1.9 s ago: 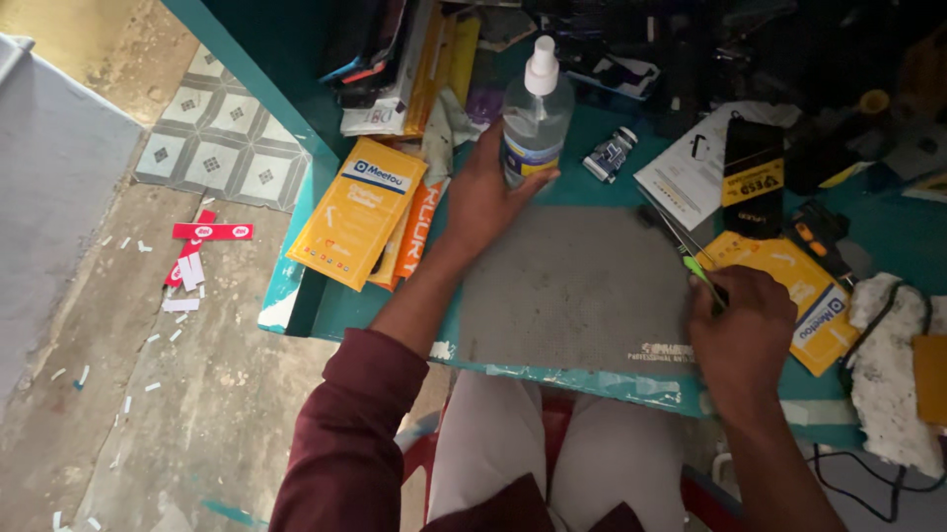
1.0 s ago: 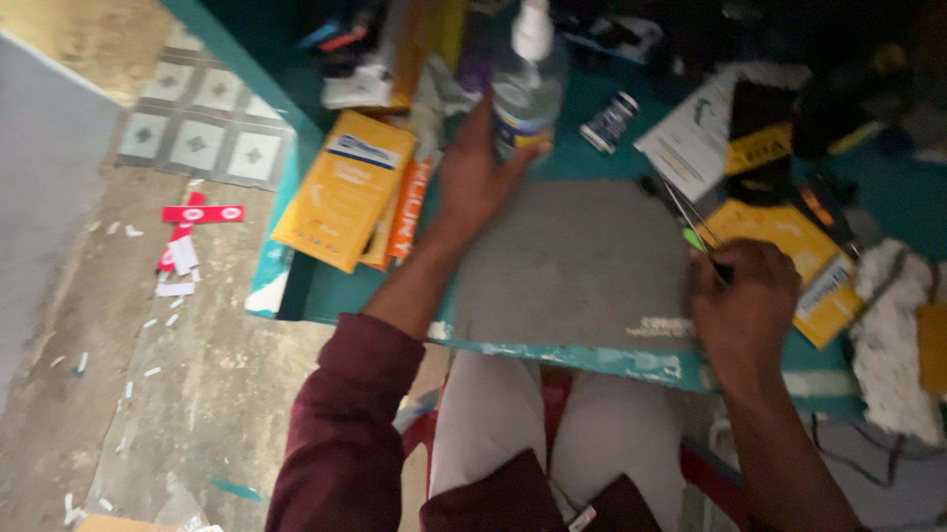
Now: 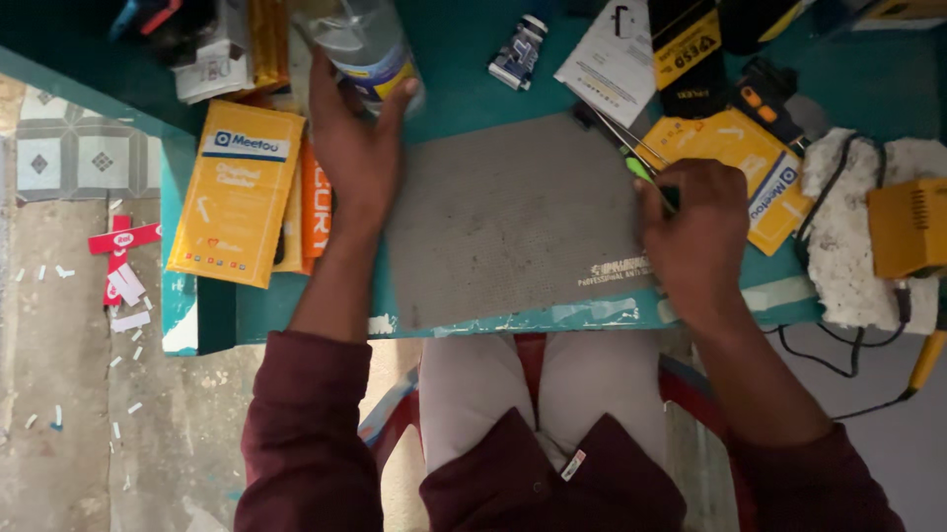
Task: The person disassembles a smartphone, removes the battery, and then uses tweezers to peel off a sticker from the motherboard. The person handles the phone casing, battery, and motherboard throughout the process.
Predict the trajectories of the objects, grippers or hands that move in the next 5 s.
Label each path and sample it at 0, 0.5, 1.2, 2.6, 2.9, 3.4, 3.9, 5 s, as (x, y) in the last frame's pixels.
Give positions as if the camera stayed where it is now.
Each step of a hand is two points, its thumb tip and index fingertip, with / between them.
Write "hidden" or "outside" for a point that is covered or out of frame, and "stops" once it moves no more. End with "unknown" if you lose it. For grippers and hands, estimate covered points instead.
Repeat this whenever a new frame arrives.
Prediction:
clear spray bottle: (367, 47) (384, 48) (403, 57) (359, 128) stops
yellow Meetou padded envelope: (237, 192) (237, 192) (237, 192) (210, 227) (232, 186) (248, 183) (445, 304) (415, 242)
left hand: (409, 88)/(321, 43) (419, 81)/(340, 37) (417, 91)/(345, 46) (303, 149)/(232, 131) (281, 193)/(178, 168) (284, 215)/(155, 178) (446, 354)/(392, 280) (450, 271)/(386, 210)
right hand: (643, 187)/(657, 183) (644, 193)/(653, 183) (665, 191)/(666, 178) (652, 208)/(648, 187) (648, 210)/(647, 192) (641, 214)/(641, 194) (634, 218)/(633, 197) (642, 215)/(639, 198)

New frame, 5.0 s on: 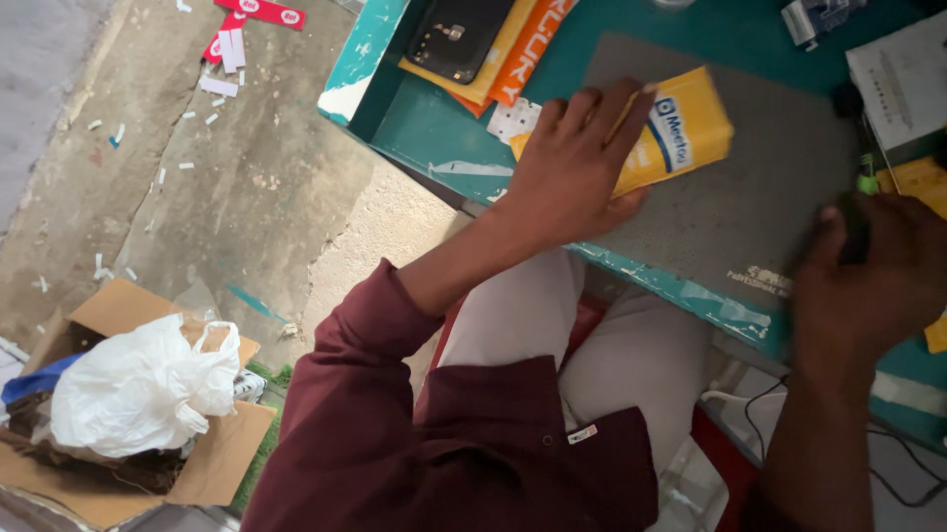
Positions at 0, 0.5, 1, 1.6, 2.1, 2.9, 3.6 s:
yellow Meetou padded envelope: (629, 140) (613, 152) (613, 152) (613, 152) (613, 152) (620, 152) (625, 154)
black phone casing with yellow envelope: (462, 30) (462, 30) (466, 3) outside outside (476, 19) (476, 19)
left hand: (640, 188)/(647, 87) (529, 73)/(519, 28) (503, 51)/(498, 27) (494, 24)/outside (481, 18)/outside (605, 179)/(609, 115) (609, 205)/(636, 148)

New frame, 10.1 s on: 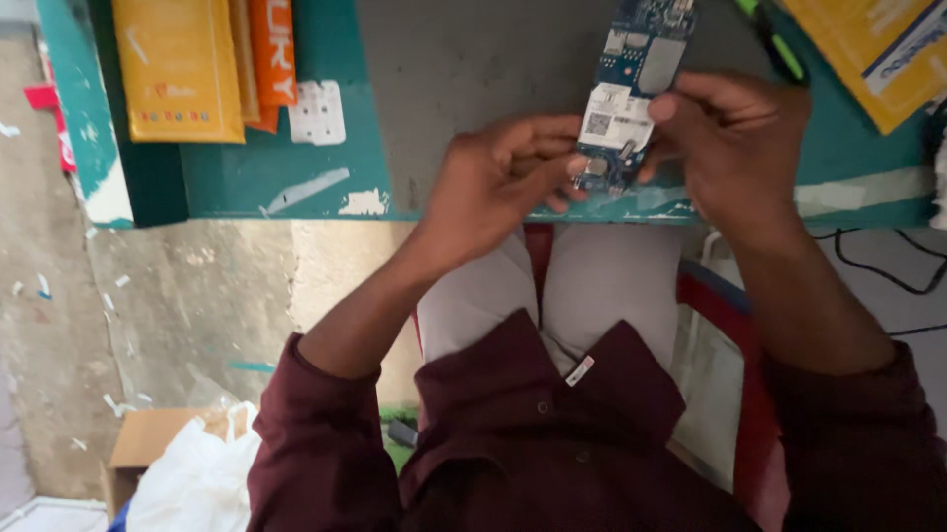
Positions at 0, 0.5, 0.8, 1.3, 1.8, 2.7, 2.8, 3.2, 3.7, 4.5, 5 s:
blue phone motherboard: (630, 92) (597, 98) (602, 104) (603, 106) (566, 96) (545, 46) stops
small dark phone component: (627, 149) (612, 139) (609, 142) (626, 146) (688, 115) (624, 175) (572, 206) (309, 362) outside outside outside
left hand: (575, 161)/(582, 120) (560, 160)/(560, 126) (563, 166)/(565, 130) (564, 163)/(564, 127) (554, 147)/(539, 92) (604, 179)/(616, 170) (574, 163)/(583, 146) outside outside outside outside
right hand: (655, 99)/(646, 94) (610, 153)/(642, 119) (609, 149)/(620, 125) (626, 152)/(649, 130) (688, 124)/(704, 106) (623, 184)/(644, 158) (628, 184)/(652, 150) (646, 167)/(659, 135) (642, 169)/(651, 140) (636, 165)/(647, 134) (634, 162)/(641, 133)

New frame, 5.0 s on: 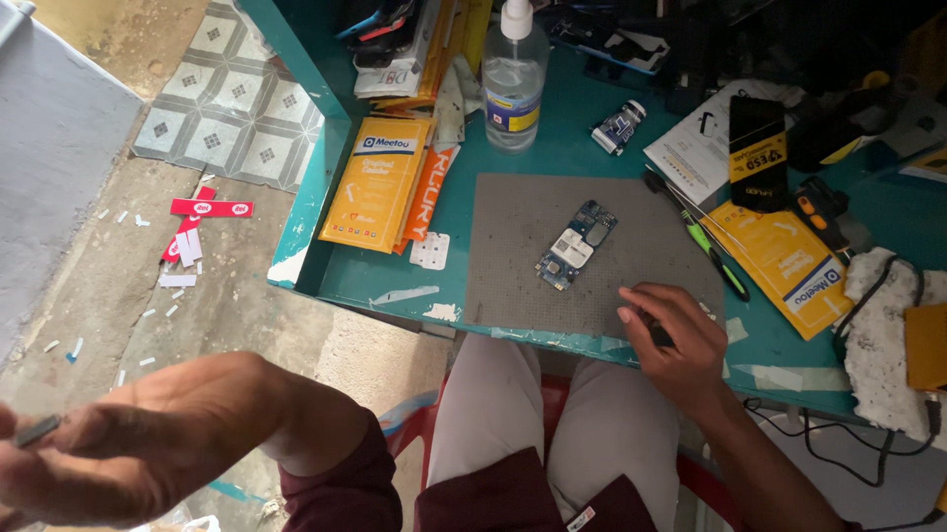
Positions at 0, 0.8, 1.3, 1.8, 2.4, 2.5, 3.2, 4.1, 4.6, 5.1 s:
small dark phone component: (37, 430) (55, 433) (126, 395) hidden hidden hidden hidden hidden hidden hidden
left hand: (62, 437)/outside (78, 441)/(3, 451) (133, 401)/(98, 390) (474, 200)/(483, 184) (483, 195)/(503, 175) (489, 193)/(506, 177) (513, 193)/(520, 188) (746, 265)/(785, 254) unknown
right hand: (624, 310)/(628, 291) (621, 313)/(625, 295) (619, 313)/(623, 295) (617, 314)/(620, 296) (610, 309)/(614, 288) (609, 309)/(613, 287) (603, 310)/(609, 289) (603, 322)/(598, 302) (558, 374)/(551, 341) (594, 347)/(585, 325)

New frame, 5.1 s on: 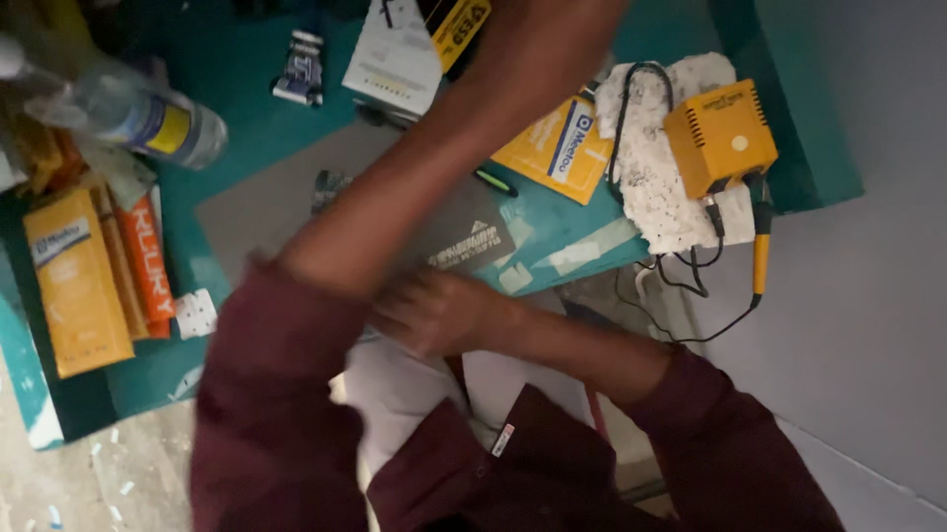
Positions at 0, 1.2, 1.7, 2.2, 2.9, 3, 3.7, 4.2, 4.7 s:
blue phone motherboard: (329, 189) (383, 287) (392, 280) (392, 303) (394, 306) (396, 306) (395, 307) (400, 287) (399, 283)
left hand: (587, 29)/(603, 15) (349, 329)/(304, 297) (343, 323)/(297, 289) (301, 333)/(278, 334) (329, 347)/(310, 340) (328, 348)/(309, 342) (323, 348)/(306, 343) (335, 324)/(311, 295) (355, 330)/(321, 286)
right hand: (399, 323)/(376, 310) (376, 279)/(368, 238) (398, 271)/(406, 244) (410, 289)/(413, 304) (409, 299)/(414, 313) (412, 299)/(417, 312) (411, 299)/(417, 314) (409, 273)/(411, 249) (399, 275)/(397, 253)

